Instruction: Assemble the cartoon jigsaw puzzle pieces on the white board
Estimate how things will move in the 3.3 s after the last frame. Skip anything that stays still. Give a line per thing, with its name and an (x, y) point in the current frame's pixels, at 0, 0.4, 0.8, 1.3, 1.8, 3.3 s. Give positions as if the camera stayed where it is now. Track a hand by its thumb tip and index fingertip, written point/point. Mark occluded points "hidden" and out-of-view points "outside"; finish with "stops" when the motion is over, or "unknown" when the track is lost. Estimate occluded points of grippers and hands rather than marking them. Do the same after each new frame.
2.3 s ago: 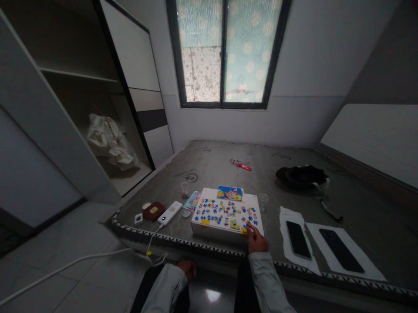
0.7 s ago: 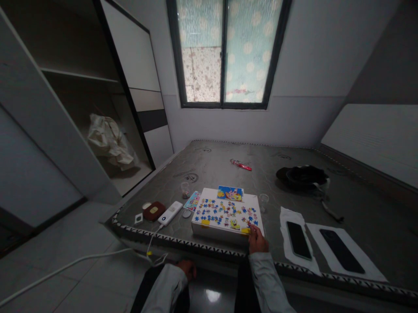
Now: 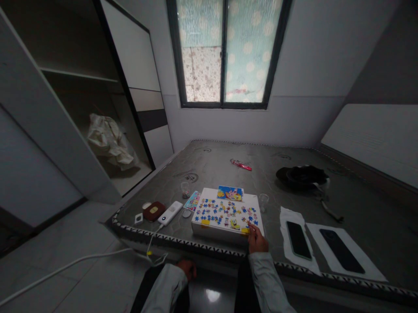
small yellow jigsaw piece: (248, 230) (247, 230) (251, 230) (252, 231) (251, 230) (260, 230)
right hand: (251, 228)/(248, 225) (248, 228)/(248, 225) (247, 228)/(247, 226) (246, 228)/(248, 227) (248, 228)/(249, 228) (253, 225)/(258, 227)

